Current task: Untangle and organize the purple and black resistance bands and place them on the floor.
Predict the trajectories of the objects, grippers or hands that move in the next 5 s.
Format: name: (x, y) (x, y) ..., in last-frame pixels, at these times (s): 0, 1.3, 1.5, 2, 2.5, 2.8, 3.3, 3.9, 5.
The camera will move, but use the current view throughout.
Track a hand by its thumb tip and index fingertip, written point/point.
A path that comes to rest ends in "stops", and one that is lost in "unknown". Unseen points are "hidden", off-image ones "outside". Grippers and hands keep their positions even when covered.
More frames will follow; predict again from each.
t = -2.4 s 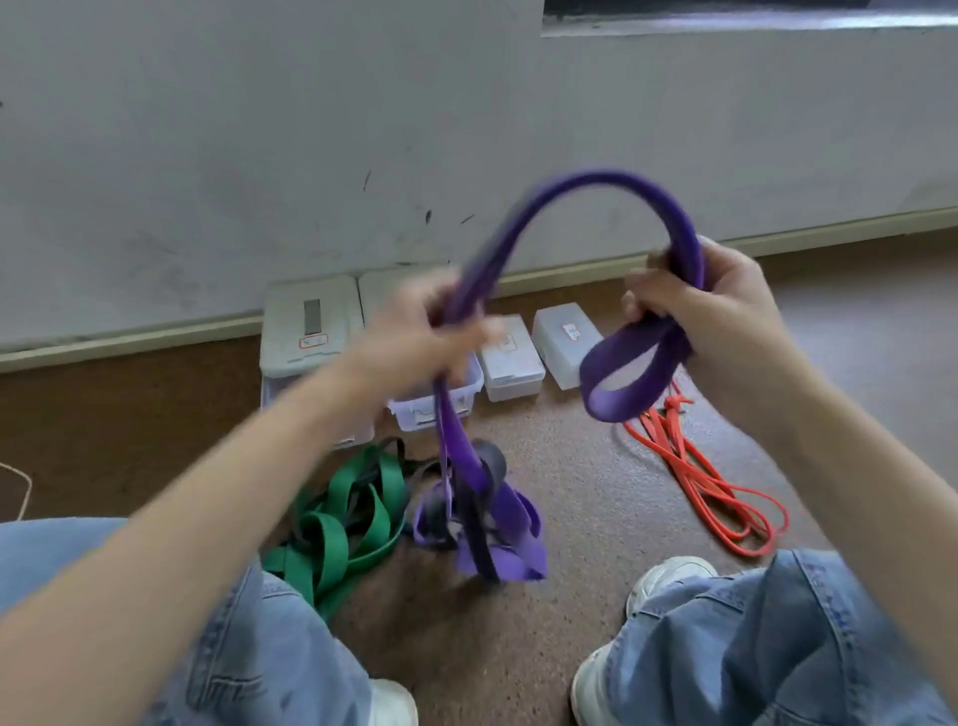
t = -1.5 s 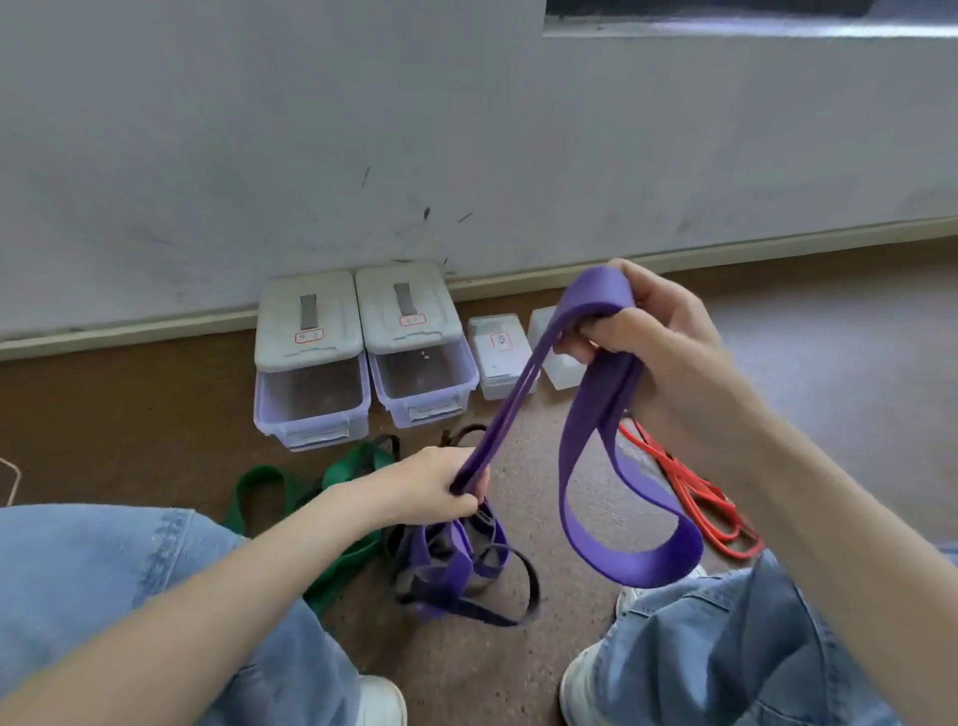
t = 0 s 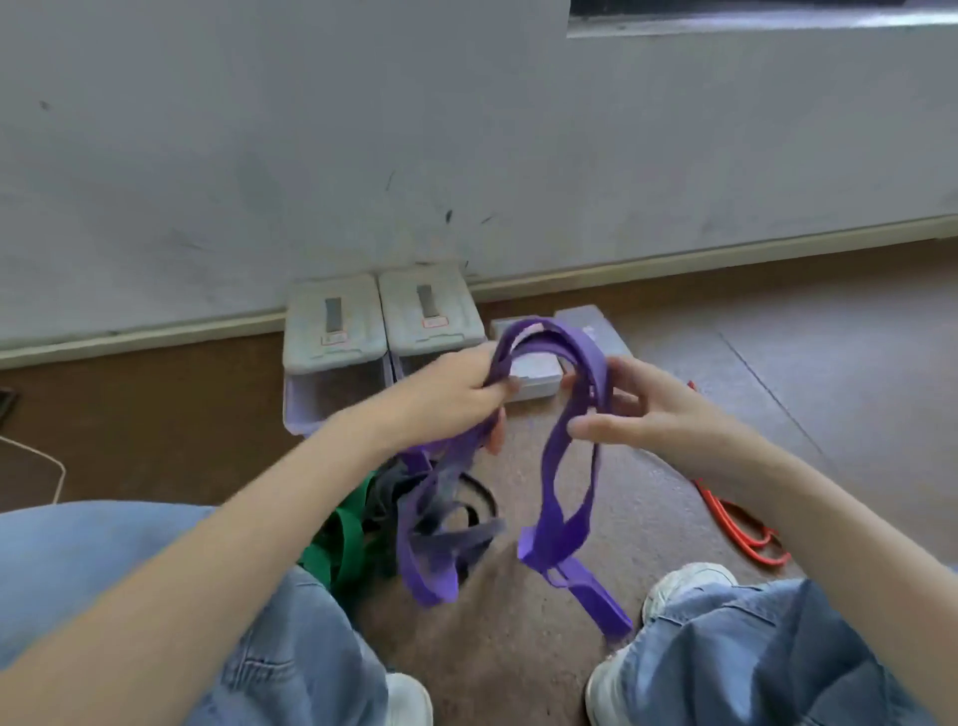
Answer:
purple resistance band: (546, 434) (545, 473) (592, 450) (583, 466) (610, 441) (554, 574) stops
black resistance band: (449, 524) (449, 524) (482, 539) (466, 520) (468, 459) (485, 382) (617, 402) (482, 523) (504, 432)
left hand: (516, 380)/(515, 393) (543, 444)/(536, 411) (499, 477)/(494, 478) (504, 409)/(475, 392) (511, 400)/(491, 391) (546, 375)/(549, 341) (486, 455)/(483, 469) (538, 452)/(521, 451) (532, 430)/(524, 417)
right hand: (572, 436)/(557, 370) (534, 435)/(535, 417) (588, 365)/(587, 346) (588, 378)/(569, 349) (596, 401)/(604, 372) (535, 447)/(541, 329) (638, 280)/(645, 285) (525, 486)/(499, 428) (661, 341)/(649, 315)

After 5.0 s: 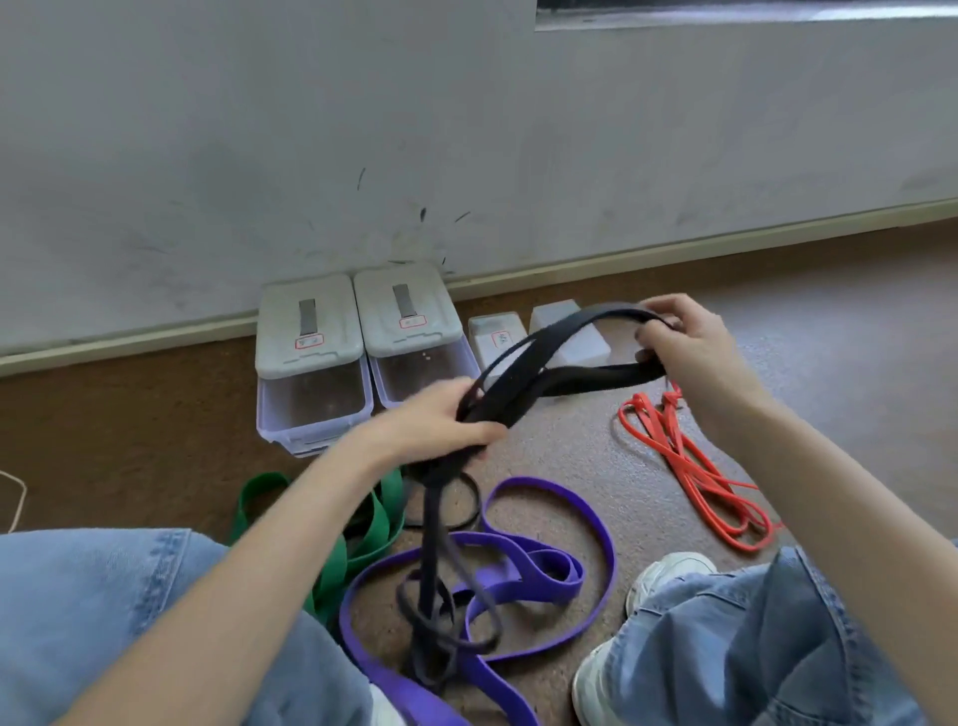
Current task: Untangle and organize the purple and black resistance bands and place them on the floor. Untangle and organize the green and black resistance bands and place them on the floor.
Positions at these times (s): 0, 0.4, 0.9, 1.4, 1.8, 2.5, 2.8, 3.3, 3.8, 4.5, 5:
purple resistance band: (509, 584) (509, 584) (509, 584) (509, 584) (509, 584) (500, 576) (478, 602) (472, 626) (472, 614) (470, 617) (466, 580)
black resistance band: (479, 434) (484, 457) (583, 357) (612, 374) (634, 442) (590, 470) (568, 476) (577, 477) (581, 487) stops
left hand: (509, 430)/(500, 417) (516, 433)/(520, 402) (490, 374)/(506, 382) (550, 294)/(577, 297) (563, 418)/(547, 418) (461, 519)/(469, 524) (444, 498)/(453, 490) (419, 547)/(443, 559) (395, 522)/(392, 510) (455, 633)/(388, 569) (457, 533)/(451, 531)
right hand: (634, 336)/(621, 311) (518, 435)/(508, 415) (586, 363)/(583, 365) (575, 394)/(580, 385) (606, 411)/(630, 414) (579, 443)/(585, 437) (556, 486)/(577, 430) (527, 508)/(528, 505) (472, 563)/(465, 527) (472, 585)/(477, 550) (439, 569)/(468, 533)

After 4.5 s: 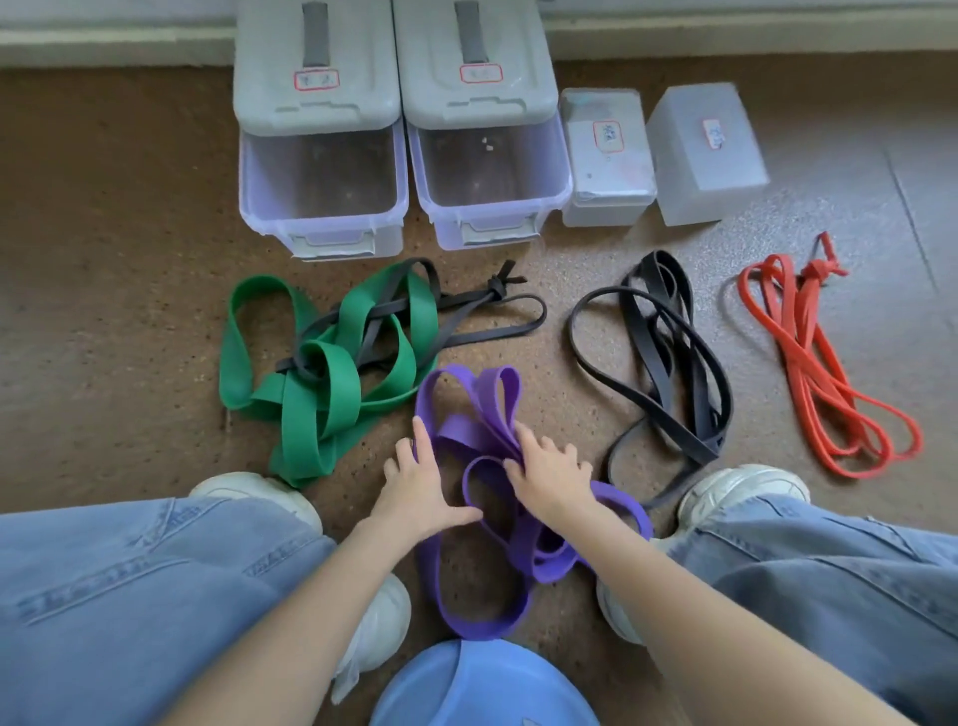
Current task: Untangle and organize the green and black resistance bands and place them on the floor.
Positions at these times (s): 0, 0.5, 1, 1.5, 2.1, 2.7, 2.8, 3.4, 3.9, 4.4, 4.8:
purple resistance band: (501, 494) (506, 460) (532, 416) (452, 389) (486, 669) stops
green resistance band: (322, 374) (322, 374) (325, 359) (266, 401) (64, 434) outside outside hidden (811, 639) hidden hidden
knotted black resistance band: (412, 317) (412, 317) (432, 303) (322, 314) (262, 340) (626, 198) (574, 153) (631, 173) (561, 309) (484, 307) (450, 439)
left hand: (481, 503)/(411, 418) (502, 400)/(493, 394) (433, 366)/(424, 295) (271, 314)/(243, 265) (81, 289)/(178, 210) (344, 230)/(452, 40) (401, 161)/(464, 40) (581, 173)/(586, 21) (608, 354)/(544, 198) (558, 240)/outside unknown
right hand: (508, 457)/(519, 417) (473, 438)/(513, 398) (521, 396)/(552, 366) (442, 378)/(510, 340) (280, 374)/(302, 285) outside (702, 74)/outside (731, 288)/(682, 345) (874, 125)/(729, 171) (595, 404)/(649, 246) (634, 367)/(662, 242)

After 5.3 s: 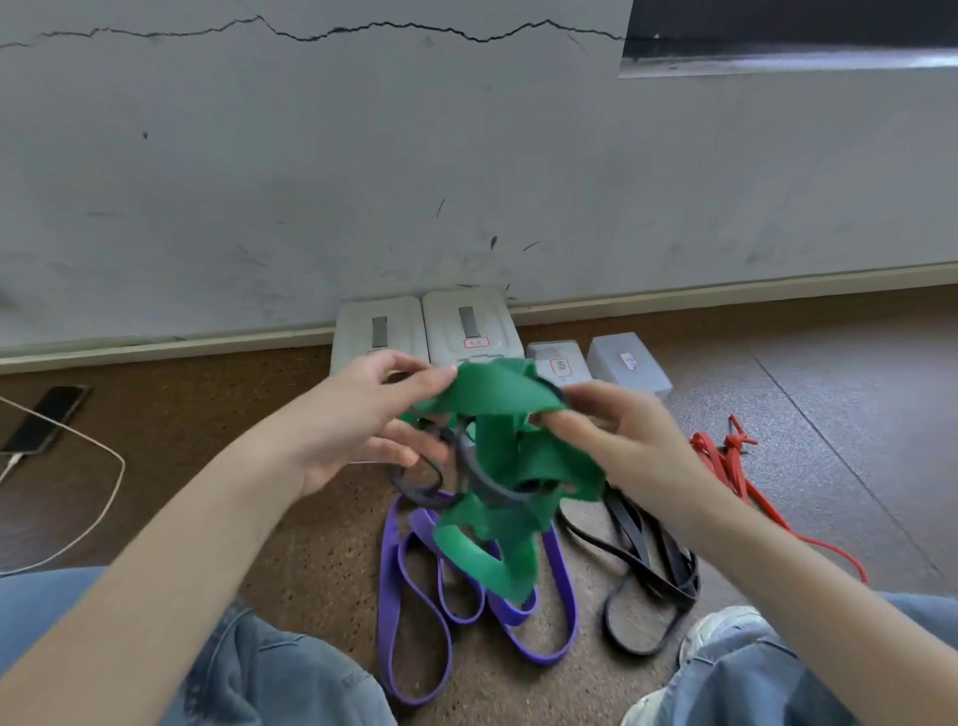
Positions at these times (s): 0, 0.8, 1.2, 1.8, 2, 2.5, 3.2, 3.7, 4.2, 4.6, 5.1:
green resistance band: (501, 457) (466, 544) (525, 510) (521, 510) (471, 527) (467, 547) (550, 574) (445, 576) (499, 582) (443, 620) (429, 620)
knotted black resistance band: (472, 464) (481, 478) (509, 427) (475, 456) (421, 550) (455, 530) (502, 475) (465, 444) (536, 442) (520, 489) (440, 491)
left hand: (459, 374)/(446, 366) (462, 454)/(466, 465) (474, 438)/(452, 428) (479, 372)/(458, 404) (508, 380)/(492, 412) (498, 391)/(481, 437) (513, 487)/(521, 461) (484, 394)/(498, 439) (445, 413)/(433, 412) (505, 501)/(518, 400) (510, 330)/(511, 365)
right hand: (544, 412)/(532, 405) (514, 483)/(533, 375) (572, 411)/(547, 391) (572, 435)/(566, 412) (511, 503)/(506, 412) (523, 462)/(516, 472) (609, 364)/(614, 374) (487, 522)/(481, 480) (604, 380)/(587, 391) (565, 392)/(530, 394) (532, 520)/(520, 436)

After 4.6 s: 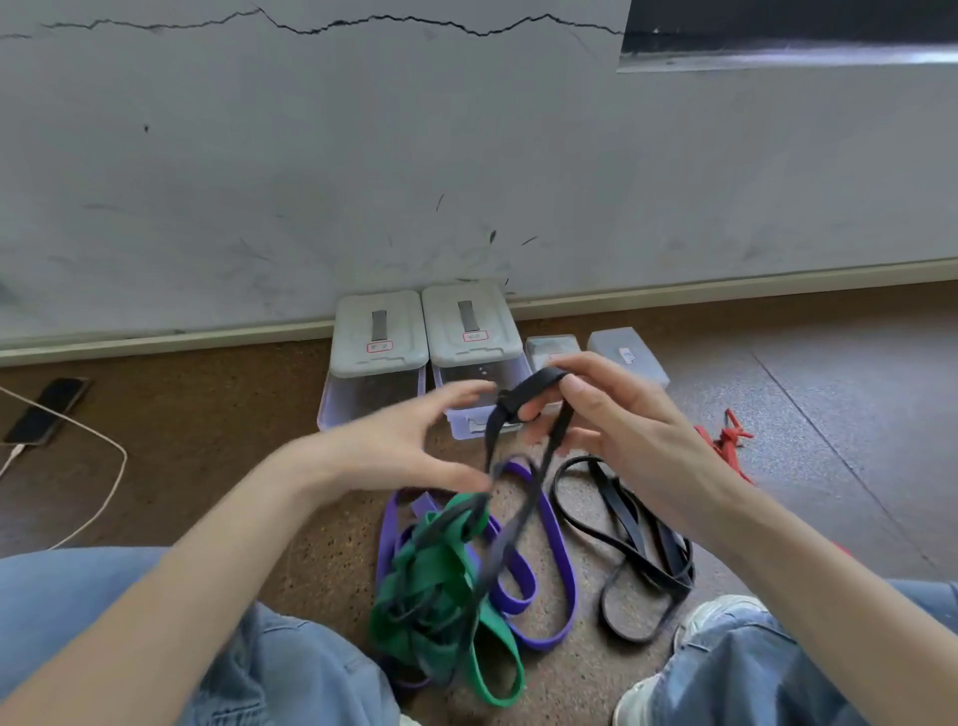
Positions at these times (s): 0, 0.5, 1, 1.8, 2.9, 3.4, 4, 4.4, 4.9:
green resistance band: (442, 596) (428, 593) (449, 597) (472, 544) (490, 405) (483, 394) (563, 458) (557, 499) (433, 421)
knotted black resistance band: (516, 472) (439, 471) (563, 416) (472, 410) (475, 412) (484, 408) (475, 489) (535, 529) (492, 470)
left hand: (503, 485)/(516, 387) (508, 317)/(508, 350) (526, 533)/(533, 526) (469, 292)/(490, 319) (419, 376)/(468, 359) (428, 371)/(466, 353) (418, 414)/(437, 417) (424, 391)/(406, 368) (443, 367)/(419, 312)
right hand: (561, 378)/(527, 379) (528, 504)/(518, 424) (610, 323)/(593, 343) (462, 461)/(446, 457) (568, 406)/(574, 429) (509, 442)/(545, 331) (578, 404)/(602, 412) (551, 411)/(549, 425) (569, 442)/(585, 455)

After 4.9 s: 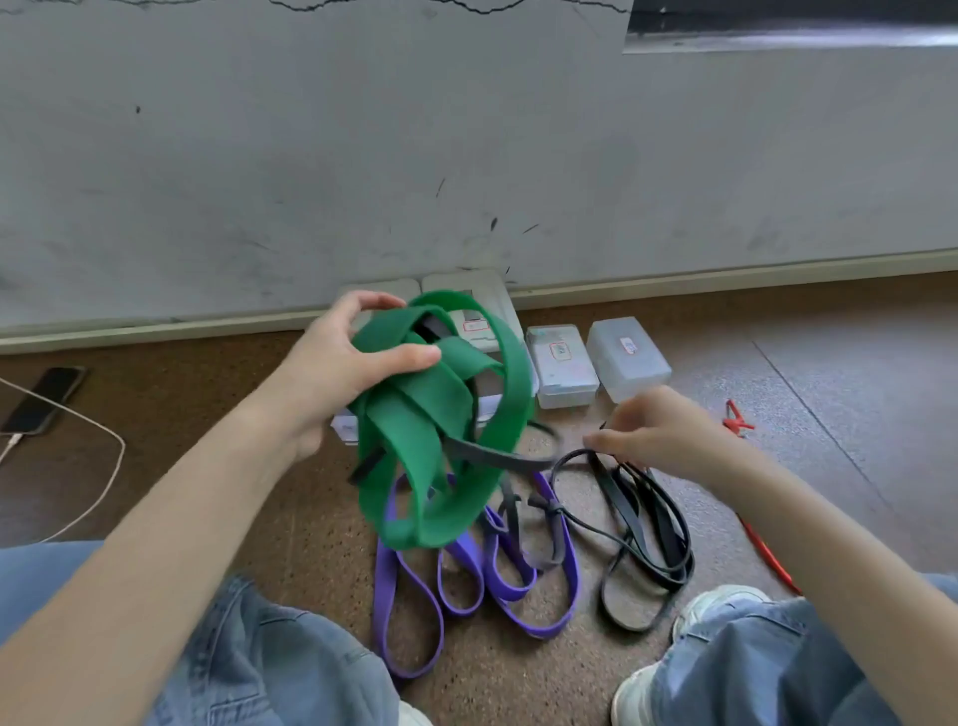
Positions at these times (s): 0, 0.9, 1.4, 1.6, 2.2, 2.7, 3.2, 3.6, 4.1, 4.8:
green resistance band: (434, 412) (503, 424) (514, 502) (564, 443) (478, 493) (503, 462) (534, 443) (465, 469) (515, 455) (506, 472)
knotted black resistance band: (494, 461) (535, 514) (507, 547) (553, 541) (532, 607) (541, 645) (558, 581) (540, 592) (557, 496) (518, 457)
left hand: (445, 356)/(420, 299) (425, 368)/(439, 352) (475, 408)/(490, 389) (515, 486)/(518, 405) (503, 407)/(516, 386) (496, 337)/(527, 328) (563, 484)/(565, 473) (498, 341)/(501, 354) (430, 415)/(406, 443) (482, 365)/(502, 347)
right hand: (572, 433)/(588, 446) (553, 410)/(558, 382) (494, 466)/(497, 394) (551, 380)/(547, 359) (522, 494)/(509, 389) (487, 493)/(473, 429) (577, 326)/(544, 314) (495, 467)/(503, 458) (585, 400)/(553, 386) (610, 361)/(572, 331)

